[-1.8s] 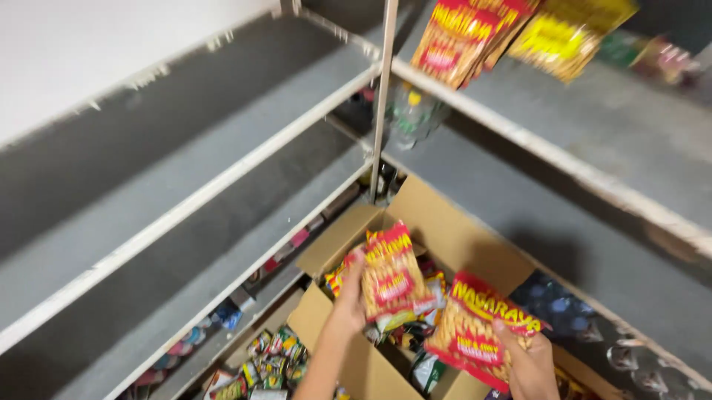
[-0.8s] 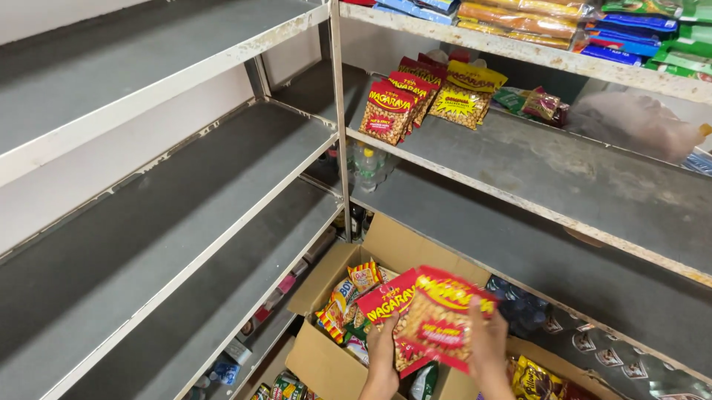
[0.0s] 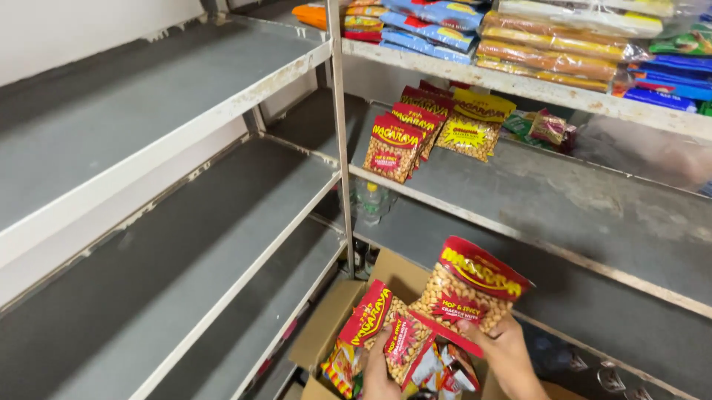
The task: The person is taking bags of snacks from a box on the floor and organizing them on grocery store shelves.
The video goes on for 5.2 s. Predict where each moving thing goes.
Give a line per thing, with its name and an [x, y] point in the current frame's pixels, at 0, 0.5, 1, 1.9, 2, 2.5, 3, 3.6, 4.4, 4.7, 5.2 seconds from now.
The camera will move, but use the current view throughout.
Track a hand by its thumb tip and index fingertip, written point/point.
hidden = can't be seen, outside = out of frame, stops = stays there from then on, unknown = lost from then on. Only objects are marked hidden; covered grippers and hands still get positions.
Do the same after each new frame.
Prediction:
red Nagaraya nut bag: [469, 294] [503, 158] [483, 139] hidden hidden hidden hidden hidden hidden hidden hidden
red Nagaraya nut bag: [388, 333] [400, 195] [416, 185] [482, 145] [479, 142] [477, 144] [469, 147] stops
red Nagaraya nut bag: hidden hidden hidden hidden hidden hidden hidden hidden [374, 345] [374, 361] outside
green Nagaraya nut bag: hidden hidden hidden hidden hidden hidden hidden hidden [391, 347] [422, 364] [440, 391]
left hand: [389, 325]/[386, 319] [396, 215]/[386, 199] [408, 201]/[403, 186] [462, 176]/[456, 154] [463, 179]/[458, 158] [461, 184]/[458, 167] [442, 213]/[442, 187] [366, 347]/[369, 340] [365, 348]/[366, 348] [357, 355]/[361, 355] outside
right hand: [462, 327]/[473, 309] [500, 175]/[511, 155] [481, 153]/[492, 141] [487, 164]/[490, 153] [483, 161]/[486, 151] [478, 164]/[494, 161] [476, 186]/[487, 170] [406, 348]/[404, 342] [405, 347]/[400, 342] [436, 352]/[434, 347] [453, 385]/[448, 369]

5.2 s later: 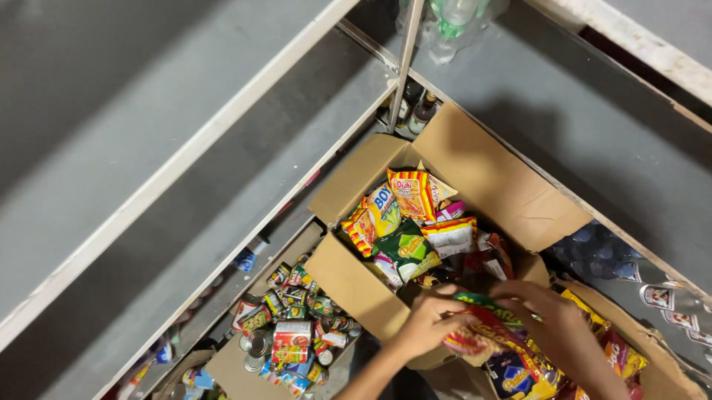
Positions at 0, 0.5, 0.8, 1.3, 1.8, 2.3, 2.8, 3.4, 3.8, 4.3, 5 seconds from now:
red Nagaraya nut bag: [489, 337] outside outside outside outside outside outside outside [679, 199] outside outside
green Nagaraya nut bag: [485, 304] [522, 334] [531, 340] outside outside [489, 363] [460, 302] [430, 240] [409, 148] [511, 28] outside
left hand: [471, 321]/[469, 313] [511, 354]/[515, 354] outside/[571, 392] outside/[563, 399] [504, 367]/[501, 345] [465, 330]/[475, 327] [478, 360]/[513, 347] [421, 271]/[448, 268] [412, 160]/[379, 134] [506, 39]/outside outside

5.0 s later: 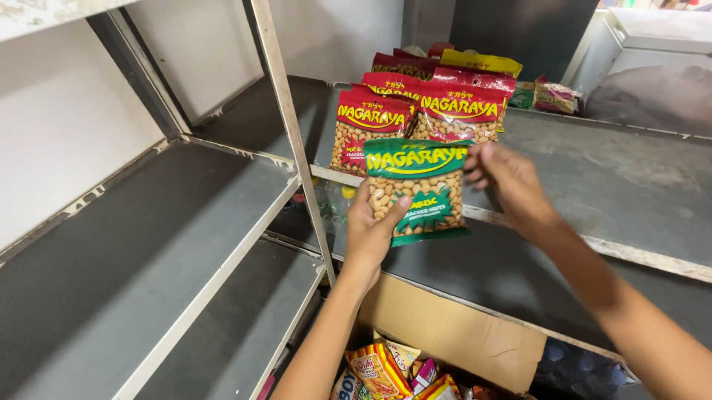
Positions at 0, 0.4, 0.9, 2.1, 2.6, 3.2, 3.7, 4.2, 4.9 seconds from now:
green Nagaraya nut bag: [417, 191] [469, 152] [450, 145] hidden hidden hidden hidden hidden hidden
left hand: [410, 197]/[395, 173] [429, 184]/[403, 149] [466, 200]/[448, 168] [427, 300]/[427, 263] outside outside outside outside outside
right hand: [479, 160]/[483, 152] [465, 184]/[468, 165] [461, 170]/[489, 143] [496, 244]/[492, 242] outside outside outside outside outside

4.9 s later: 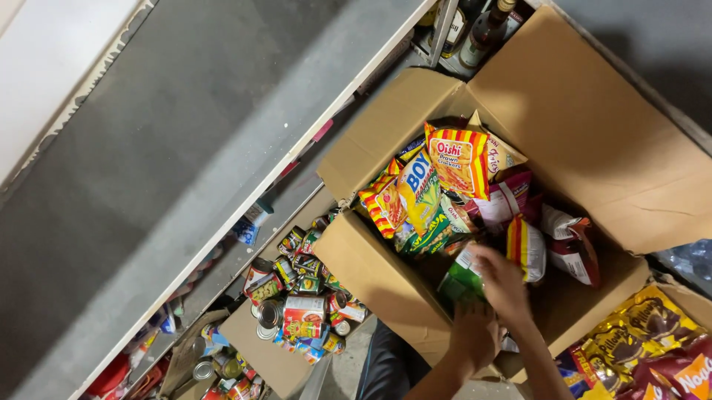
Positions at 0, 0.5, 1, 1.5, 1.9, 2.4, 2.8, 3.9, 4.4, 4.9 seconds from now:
green Nagaraya nut bag: [429, 233] [429, 251] [459, 280] [380, 235] [349, 259] [360, 280] [468, 356] hidden [519, 334] [657, 134]
red Nagaraya nut bag: hidden hidden hidden hidden hidden [445, 279] outside outside outside hidden
dark green and white chip bag: [465, 283] [484, 299] [484, 299] hidden hidden hidden hidden hidden hidden hidden
Boy Bawang snack bag: [418, 189] [418, 189] [418, 189] [418, 189] [434, 216] hidden hidden hidden hidden hidden
left hand: [503, 330]/[493, 311] [454, 312]/[446, 295] [454, 317]/[444, 266] [381, 253]/[373, 235] [329, 268]/[337, 258] [331, 282]/[357, 268] [434, 385]/[427, 283] unknown
right hand: [477, 261]/[473, 247] [437, 246]/[434, 223] [470, 283]/[464, 270] [432, 265]/[434, 255] [431, 240]/[425, 241] [460, 291]/[465, 268] outside outside unknown

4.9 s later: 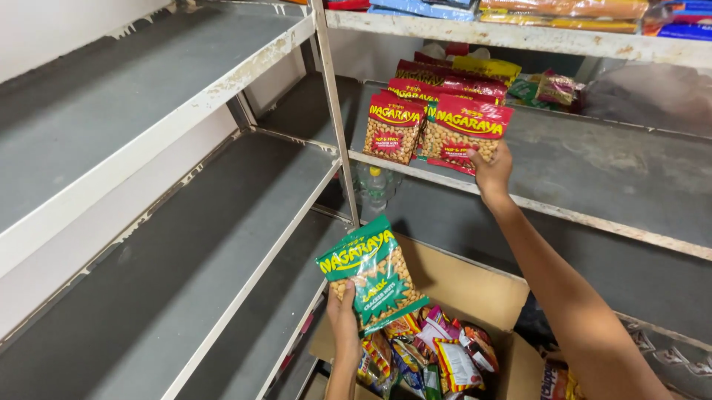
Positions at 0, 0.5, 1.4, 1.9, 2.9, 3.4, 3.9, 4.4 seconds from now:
green Nagaraya nut bag: [372, 278] [414, 243] [543, 159] [562, 102] [547, 87] hidden hidden hidden
red Nagaraya nut bag: [465, 136] [451, 140] stops
left hand: [349, 283]/[350, 275] [390, 244]/[392, 236] [505, 134]/[518, 145] [527, 150]/[521, 142] [533, 153]/[526, 148] [467, 252]/[474, 234] [381, 377]/[379, 363] [352, 382]/[355, 373]
right hand: [468, 150]/[479, 137] [471, 182]/[484, 172] [552, 188]/[547, 181] [560, 120]/[562, 114] [523, 109]/[540, 88] [515, 260]/[516, 241] [395, 367]/[380, 353] [416, 385]/[406, 377]

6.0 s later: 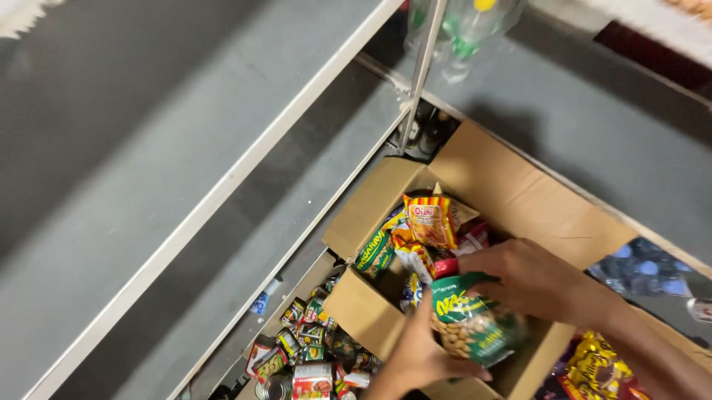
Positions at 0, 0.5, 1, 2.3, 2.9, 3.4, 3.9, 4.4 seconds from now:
green Nagaraya nut bag: [476, 319] [518, 346] [553, 367] outside [700, 296] outside [683, 90] [707, 102]
red Nagaraya nut bag: [447, 269] [583, 307] hidden [685, 393] outside outside outside outside
right hand: [473, 294]/[462, 275] [584, 382]/[581, 344] unknown

